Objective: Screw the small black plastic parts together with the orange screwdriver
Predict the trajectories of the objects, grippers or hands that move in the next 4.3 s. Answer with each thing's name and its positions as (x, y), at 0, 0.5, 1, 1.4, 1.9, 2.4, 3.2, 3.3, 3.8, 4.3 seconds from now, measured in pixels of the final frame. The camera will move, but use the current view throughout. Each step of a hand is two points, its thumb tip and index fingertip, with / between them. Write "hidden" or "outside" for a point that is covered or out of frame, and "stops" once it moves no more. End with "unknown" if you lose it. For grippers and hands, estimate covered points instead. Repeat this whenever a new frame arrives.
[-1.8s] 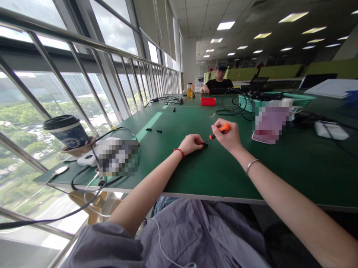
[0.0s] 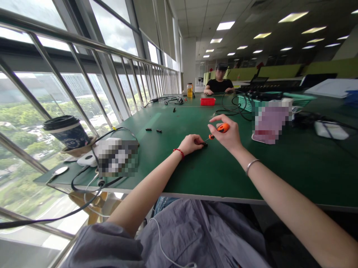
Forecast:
right hand: (209, 127)/(212, 125) (207, 128)/(211, 125) (209, 127)/(211, 123) (209, 129)/(212, 115) (209, 130)/(212, 114) (209, 129)/(210, 116) (208, 125)/(210, 122) (208, 125)/(209, 126) (209, 126)/(210, 126) (210, 126)/(214, 114)

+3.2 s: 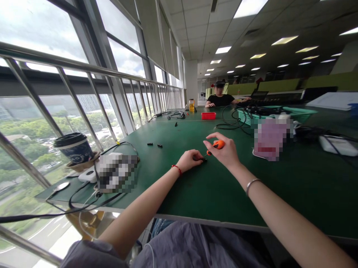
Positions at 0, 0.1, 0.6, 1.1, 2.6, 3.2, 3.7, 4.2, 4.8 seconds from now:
orange and black screwdriver: (215, 147) (214, 147) (214, 148) (215, 148) (214, 149) (187, 180) (183, 185) (197, 155) (215, 144)
right hand: (205, 143)/(208, 139) (205, 143)/(207, 142) (206, 143)/(208, 143) (207, 144)/(211, 131) (205, 146)/(206, 145) (196, 169)/(188, 160) (189, 182)/(184, 180) (197, 159)/(195, 157) (210, 144)/(213, 147)

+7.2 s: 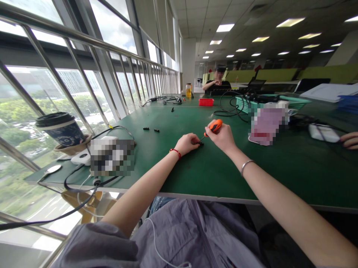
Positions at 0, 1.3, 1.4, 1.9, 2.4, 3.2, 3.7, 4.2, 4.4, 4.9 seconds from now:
orange and black screwdriver: (211, 129) (213, 132) (213, 131) (215, 132) (210, 138) stops
right hand: (205, 129)/(210, 133) (205, 128)/(209, 124) (205, 128)/(208, 127) (208, 125)/(208, 133) (204, 145)/(204, 142) stops

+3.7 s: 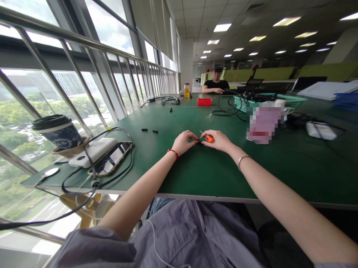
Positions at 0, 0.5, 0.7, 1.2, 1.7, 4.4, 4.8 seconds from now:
orange and black screwdriver: (208, 138) (207, 138) (208, 137) (209, 138) (209, 139) (216, 134) (215, 134)
small black plastic part: (199, 141) (200, 142) (200, 142) (201, 142) (201, 142) (143, 140) (183, 140)
left hand: (197, 142)/(198, 141) (199, 143)/(199, 144) (198, 142)/(198, 143) (199, 141)/(199, 143) (199, 143)/(200, 142) (143, 139)/(139, 139) (181, 140)/(181, 140)
right hand: (203, 143)/(202, 139) (203, 143)/(201, 142) (203, 142)/(201, 140) (203, 143)/(202, 141) (204, 143)/(203, 142) (211, 138)/(209, 138) (210, 138)/(208, 138)

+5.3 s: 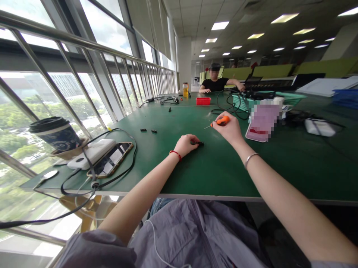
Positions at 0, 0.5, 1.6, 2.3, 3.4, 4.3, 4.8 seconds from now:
right hand: (213, 124)/(218, 123) (211, 123)/(216, 126) (211, 120)/(216, 127) (208, 125)/(212, 116) (209, 122)/(214, 114) stops

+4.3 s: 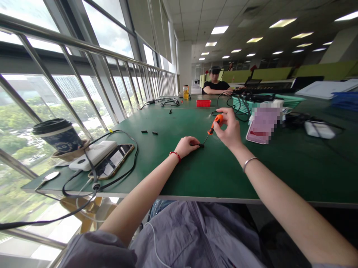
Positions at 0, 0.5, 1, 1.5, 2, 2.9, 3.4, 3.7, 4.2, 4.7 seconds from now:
right hand: (213, 124)/(216, 114) (213, 124)/(215, 114) (211, 126)/(213, 117) (210, 125)/(213, 118) (210, 125)/(213, 118) (210, 126)/(211, 120) (209, 125)/(211, 120) (209, 127)/(211, 117) (208, 127)/(210, 118) (208, 126)/(210, 122)

